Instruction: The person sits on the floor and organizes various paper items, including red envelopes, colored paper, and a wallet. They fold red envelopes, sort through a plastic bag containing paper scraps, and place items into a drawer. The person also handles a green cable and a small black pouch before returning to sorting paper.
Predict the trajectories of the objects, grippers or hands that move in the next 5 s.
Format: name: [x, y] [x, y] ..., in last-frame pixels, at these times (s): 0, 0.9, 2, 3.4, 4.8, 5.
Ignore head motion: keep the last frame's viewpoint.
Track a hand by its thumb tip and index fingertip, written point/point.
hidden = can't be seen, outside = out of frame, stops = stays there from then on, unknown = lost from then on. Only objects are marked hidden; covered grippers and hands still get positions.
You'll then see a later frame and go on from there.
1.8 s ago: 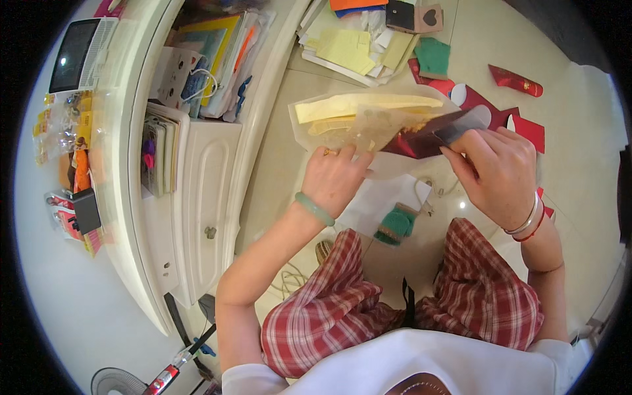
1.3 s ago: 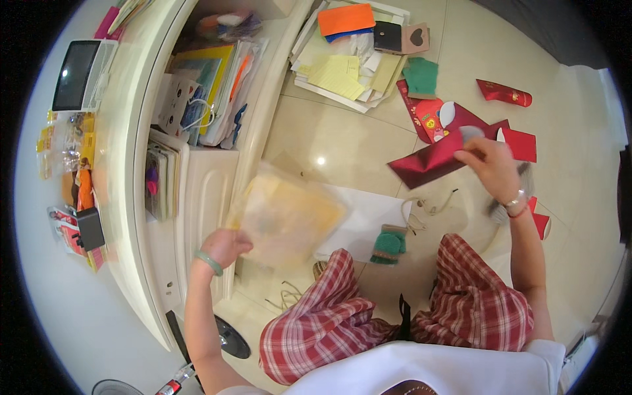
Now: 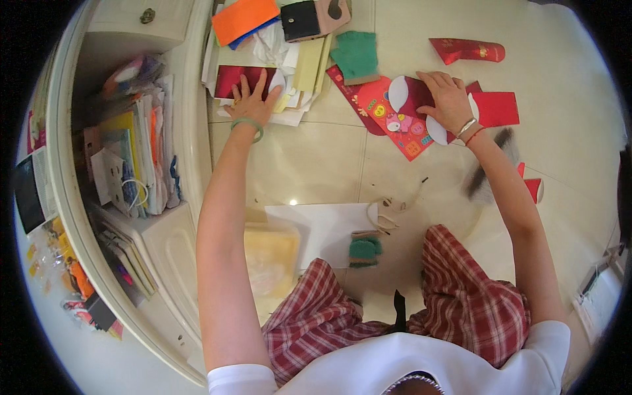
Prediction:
dark red envelope with gold characters: [417, 96] [406, 174] [387, 242] [403, 185] [355, 198] [332, 175]
left hand: [280, 88]/[262, 72] [393, 170]/[360, 126] [382, 250]/[389, 183] [363, 214]/[350, 145] [330, 210]/[335, 205] [301, 187]/[302, 176]
right hand: [422, 104]/[421, 76] [431, 163]/[445, 143] [410, 245]/[410, 239] [426, 148]/[414, 162] [392, 194]/[389, 158] [374, 161]/[376, 158]

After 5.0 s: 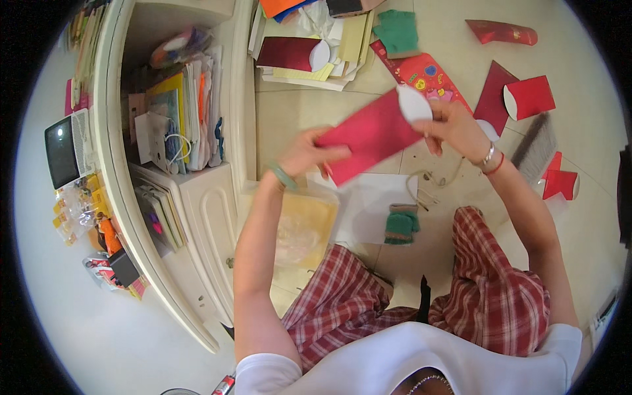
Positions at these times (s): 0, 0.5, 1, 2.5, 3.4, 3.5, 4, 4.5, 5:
dark red envelope with gold characters: [373, 133] [294, 49] [299, 49] stops
red cartoon envelope: [431, 81] [431, 81] [438, 99] [406, 143] [400, 178] [399, 185] [409, 187] [310, 72] [286, 48]
dark red envelope with gold characters and pattern: [388, 61] [388, 61] [388, 61] [388, 61] [388, 61] [388, 61] [388, 61] [388, 61] [405, 75]
left hand: [342, 149]/[345, 141] [295, 118]/[297, 110] [396, 142]/[399, 136] [413, 145]/[431, 100] [409, 203]/[419, 139] [411, 205]/[419, 138] [394, 166]/[400, 170] [261, 100]/[251, 85] [357, 137]/[359, 126]
right hand: [415, 129]/[417, 128] [354, 65]/[360, 61] [443, 99]/[454, 92] [434, 139]/[440, 122] [480, 179]/[477, 180] [491, 170]/[491, 163] [439, 152]/[430, 129] [346, 65]/[351, 70] [418, 90]/[431, 66]

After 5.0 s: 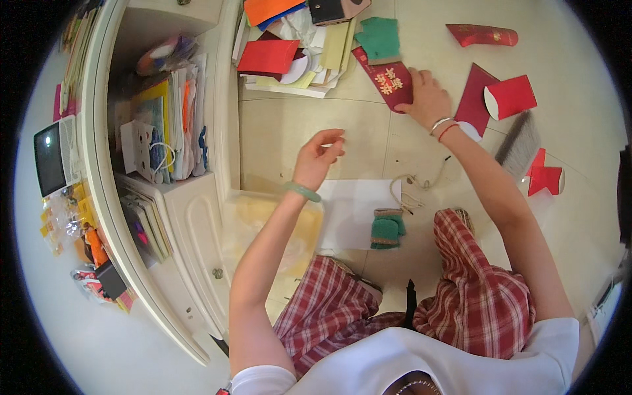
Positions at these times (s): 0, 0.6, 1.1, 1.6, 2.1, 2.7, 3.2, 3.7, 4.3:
dark red envelope with gold characters and pattern: [388, 81] [385, 147] [383, 111] [397, 110] [427, 155] [412, 145] [427, 168] [424, 163] [412, 151]
left hand: [340, 143]/[342, 132] [394, 138]/[409, 134] [406, 137]/[396, 102] [384, 133]/[331, 75] [415, 177]/[398, 112] [398, 167]/[395, 141] [413, 214]/[420, 149] [414, 202]/[410, 138] [384, 170]/[389, 123]
right hand: [401, 95]/[415, 71] [407, 174]/[402, 173] [425, 144]/[424, 145] [456, 124]/[456, 121] [455, 136]/[448, 131] [421, 144]/[428, 133] [430, 180]/[441, 167] [432, 175]/[434, 162] [416, 173]/[421, 155]

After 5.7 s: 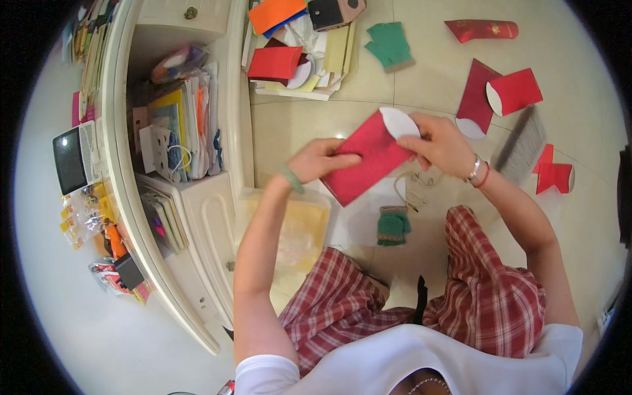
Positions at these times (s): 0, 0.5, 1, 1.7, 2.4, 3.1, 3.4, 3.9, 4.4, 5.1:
dark red envelope with gold characters and pattern: [369, 155] [283, 61] [275, 61] stops
bright red envelope with cream flap: [513, 92] [513, 92] [519, 90] [442, 107] [418, 123] [424, 158] [414, 168] [411, 160] [284, 42] [287, 38]
long dark red envelope with white flap: [477, 98] [477, 98] [477, 98] [453, 125] [434, 101] stops
green fingerless glove: [389, 45] [389, 45] [389, 45] [389, 45] [389, 45] [389, 45] [389, 45] [389, 45] [389, 45] [377, 95]
left hand: [353, 151]/[355, 146] [288, 126]/[282, 112] [390, 152]/[394, 136] [409, 148]/[412, 141] [417, 144]/[414, 128] [421, 211]/[428, 146] [413, 214]/[423, 146] [386, 186]/[395, 167] [306, 133]/[315, 126] [366, 114]/[377, 112]
right hand: [403, 137]/[403, 131] [334, 71]/[335, 69] [499, 107]/[511, 91] [463, 112]/[469, 93] [449, 139]/[455, 129] [435, 180]/[437, 167] [454, 204]/[452, 189] [438, 148]/[433, 131] [320, 56]/[319, 59] [393, 101]/[398, 101]

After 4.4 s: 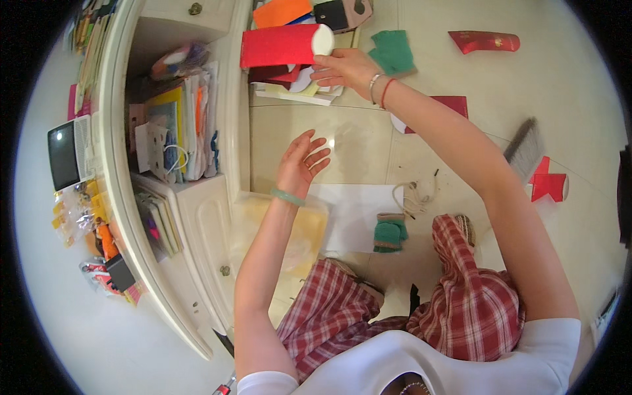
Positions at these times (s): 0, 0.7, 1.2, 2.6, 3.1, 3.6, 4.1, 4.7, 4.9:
translucent plastic bag with yellow paper: [294, 237] [294, 237] [294, 237] [254, 259] [260, 256] [256, 244] [249, 242] [289, 225] [308, 225]
green fingerless glove: [393, 52] [378, 103] [363, 148] [365, 186] [284, 258] [296, 234] [251, 207] [296, 194] [308, 195]
folded green glove with brown cuff: [389, 232] [389, 232] [389, 232] [380, 191] [286, 260] [273, 237] [262, 216] [309, 207] [324, 208]
white paper sheet with blue mark: [355, 217] [355, 217] [355, 217] [355, 217] [355, 217] [355, 217] [366, 192] [414, 183] [425, 175]
small clear plastic sleeve: hidden hidden hidden hidden hidden hidden hidden [437, 166] [448, 157]
left hand: [305, 139]/[313, 133] [368, 122]/[377, 121] [373, 139]/[372, 148] [243, 248]/[231, 242] [313, 267]/[313, 260] [294, 254]/[293, 251] [250, 246]/[249, 245] [280, 244]/[279, 241] [286, 236]/[287, 235]
right hand: [323, 61]/[321, 64] [394, 110]/[398, 110] [502, 125]/[500, 126] [373, 196]/[371, 158] [310, 263]/[288, 267] [323, 233]/[311, 232] [404, 186]/[406, 173] [477, 160]/[470, 161] [487, 156]/[481, 155]

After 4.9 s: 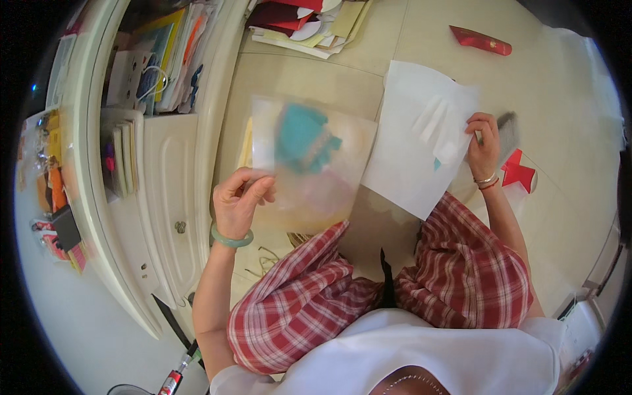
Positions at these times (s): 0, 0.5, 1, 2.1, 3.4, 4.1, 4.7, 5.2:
translucent plastic bag with yellow paper: [308, 158] [334, 192] stops
bright red envelope with cream flap: [301, 3] [301, 3] [301, 3] [301, 3] [301, 3] [278, 2] hidden hidden
green fingerless glove: [301, 135] [323, 160] stops
folded green glove with brown cuff: [318, 150] [333, 172] stops
white paper sheet with blue mark: [420, 136] [449, 130] [442, 105] [345, 103] [436, 49] [392, 5] [390, 10] [350, 4]
black dotted wallet with pink heart flap: outside outside outside outside outside [312, 1] outside outside
small clear plastic sleeve: [437, 128] [410, 105] hidden [431, 101] stops
left hand: [269, 179]/[269, 180] [274, 181]/[261, 157] [349, 130]/[340, 111] [325, 100]/[323, 95] outside [324, 34]/outside [296, 9]/outside [294, 4]/outside
right hand: [474, 133]/[471, 130] [492, 121]/[487, 115] [500, 95]/[504, 99] [398, 112]/[395, 100] [459, 68]/[453, 73] [420, 12]/[417, 22] [421, 19]/[416, 29] [380, 6]/[376, 16]

